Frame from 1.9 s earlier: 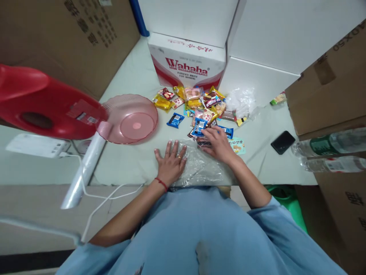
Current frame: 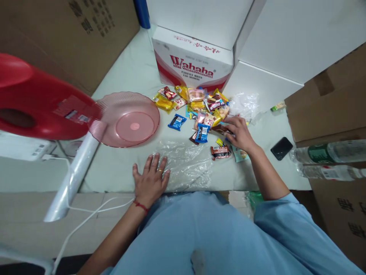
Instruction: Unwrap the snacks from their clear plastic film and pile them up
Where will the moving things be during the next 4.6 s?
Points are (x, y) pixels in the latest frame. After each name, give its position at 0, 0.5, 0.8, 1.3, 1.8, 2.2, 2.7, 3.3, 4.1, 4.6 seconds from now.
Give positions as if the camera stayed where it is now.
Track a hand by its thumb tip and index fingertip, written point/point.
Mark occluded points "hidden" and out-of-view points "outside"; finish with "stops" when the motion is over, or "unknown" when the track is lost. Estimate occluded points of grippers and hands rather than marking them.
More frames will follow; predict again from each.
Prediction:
clear plastic film sheet: (185, 165) (185, 165) (185, 165) (185, 165) (185, 165) (185, 165) (185, 165) (178, 167) (179, 157) (177, 160)
dark brown snack bar: (220, 129) (198, 136) (197, 139) (224, 114) (181, 166) (180, 168) (177, 167) (181, 169) (183, 166) (183, 163)
blue snack packet: (202, 133) (219, 134) (221, 134) (225, 135) stops
left hand: (167, 170)/(168, 155) (167, 170)/(168, 155) (167, 170)/(168, 156) (167, 170)/(168, 155) (165, 172)/(165, 157) (164, 172)/(164, 157) (164, 171)/(164, 157) (151, 194)/(163, 187) (167, 172)/(176, 162) (168, 162)/(172, 158)
right hand: (223, 134)/(220, 129) (223, 137)/(217, 134) (203, 137)/(195, 137) (225, 121)/(224, 116) (179, 178)/(177, 162) (180, 175)/(177, 160) (177, 176)/(173, 160) (199, 193)/(198, 192) (187, 146)/(182, 136) (183, 157)/(180, 160)

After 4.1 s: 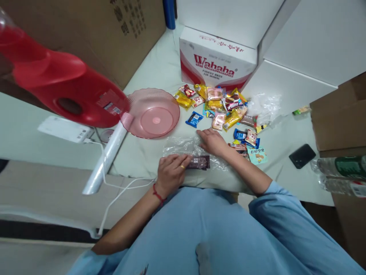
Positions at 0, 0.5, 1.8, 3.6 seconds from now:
clear plastic film sheet: (193, 153) (192, 155) (200, 158) (198, 154)
dark brown snack bar: (197, 162) (196, 159) (198, 158) (197, 152)
pink translucent plate: (153, 113) (153, 113) (153, 113) (201, 157)
left hand: (182, 165)/(191, 157) (184, 156)/(187, 153) (194, 162)/(194, 163) (189, 183)/(197, 182)
right hand: (201, 143)/(198, 132) (198, 153)/(194, 155) (199, 163)/(193, 158) (202, 149)/(197, 143)

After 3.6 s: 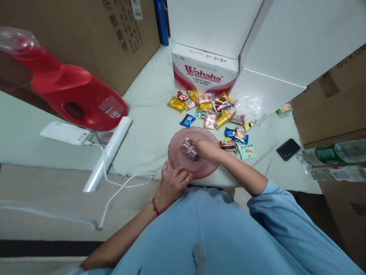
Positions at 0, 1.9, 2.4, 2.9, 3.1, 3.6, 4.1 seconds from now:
dark brown snack bar: (190, 149) (292, 118) (291, 114) (290, 109) stops
pink translucent plate: (194, 153) (292, 117) (292, 114) (291, 109) stops
clear plastic film sheet: hidden (262, 119) (262, 119) (262, 119) (262, 120) (207, 142) (209, 140)
left hand: (184, 177)/(192, 177) (181, 162)/(180, 159) (181, 161)/(181, 158) (180, 163)/(180, 160) (179, 161)/(181, 159) (208, 142)/(205, 139) (193, 132)/(190, 138)
right hand: (194, 146)/(190, 141) (296, 124)/(290, 123) unknown

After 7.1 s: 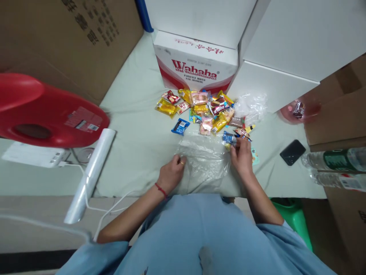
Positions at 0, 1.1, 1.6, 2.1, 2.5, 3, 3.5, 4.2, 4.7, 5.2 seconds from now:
clear plastic film sheet: (205, 162) (200, 164) (200, 164) (200, 164) (200, 164) (200, 164) (200, 164) (196, 165) (195, 157) (194, 156)
pink snack packet: (206, 125) (205, 124) (199, 96) (198, 101) (199, 138) (194, 163) (197, 162) (198, 164) stops
pink snack packet: (200, 98) (200, 98) (197, 97) (198, 102) (199, 138) (194, 163) (197, 162) (198, 164) stops
left hand: (181, 165)/(186, 160) (188, 167)/(191, 154) (187, 167)/(189, 155) (186, 167)/(189, 155) (187, 166)/(190, 155) (182, 166)/(185, 153) (181, 166)/(182, 151) (169, 194)/(177, 190) (172, 159)/(171, 161) (182, 175)/(194, 165)
right hand: (233, 145)/(234, 141) (202, 131)/(197, 132) (200, 102)/(201, 94) (199, 106)/(200, 99) (201, 143)/(204, 139) (197, 169)/(193, 157) (200, 169)/(196, 158) (218, 193)/(214, 191) (219, 158)/(219, 161) (199, 142)/(196, 132)

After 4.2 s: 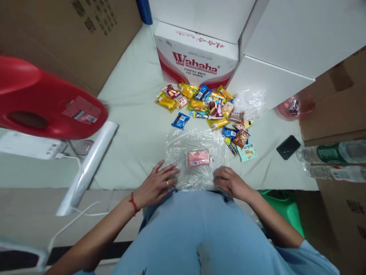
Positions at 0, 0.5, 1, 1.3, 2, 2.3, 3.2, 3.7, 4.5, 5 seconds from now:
clear plastic film sheet: (196, 159) (195, 152) (194, 150) (195, 153) (196, 158) (202, 156) (202, 156) (193, 157) (203, 157) (240, 135)
pink snack packet: (198, 158) (198, 158) (199, 158) (199, 157) (195, 157) (198, 156) (198, 155) (193, 157) (203, 157) (239, 135)
left hand: (169, 186)/(177, 183) (172, 152)/(172, 155) (183, 168)/(195, 158) (190, 164)/(198, 156) (179, 157)/(175, 159) (200, 160)/(204, 159) (198, 171)/(207, 158) (198, 177)/(206, 171) (201, 159)/(197, 150) (195, 157)/(195, 150)
right hand: (217, 186)/(214, 184) (218, 152)/(218, 155) (199, 137)/(196, 126) (198, 143)/(195, 143) (199, 168)/(188, 162) (198, 170)/(191, 166) (223, 155)/(224, 158) (192, 153)/(190, 155) (210, 151)/(205, 145) unknown

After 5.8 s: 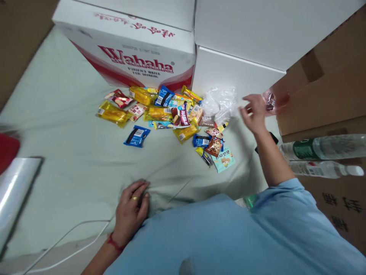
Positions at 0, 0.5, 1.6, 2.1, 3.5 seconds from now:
clear plastic film sheet: (212, 102) (188, 136) (175, 177) (180, 175) (156, 178)
left hand: (147, 195)/(150, 185) (147, 188)/(157, 176) (160, 176)/(163, 178) (153, 185)/(152, 182) (122, 177)/(142, 167)
right hand: (243, 106)/(242, 101) (192, 158)/(198, 155) (177, 178)/(180, 173) (201, 166)/(203, 165) (184, 181)/(185, 171)

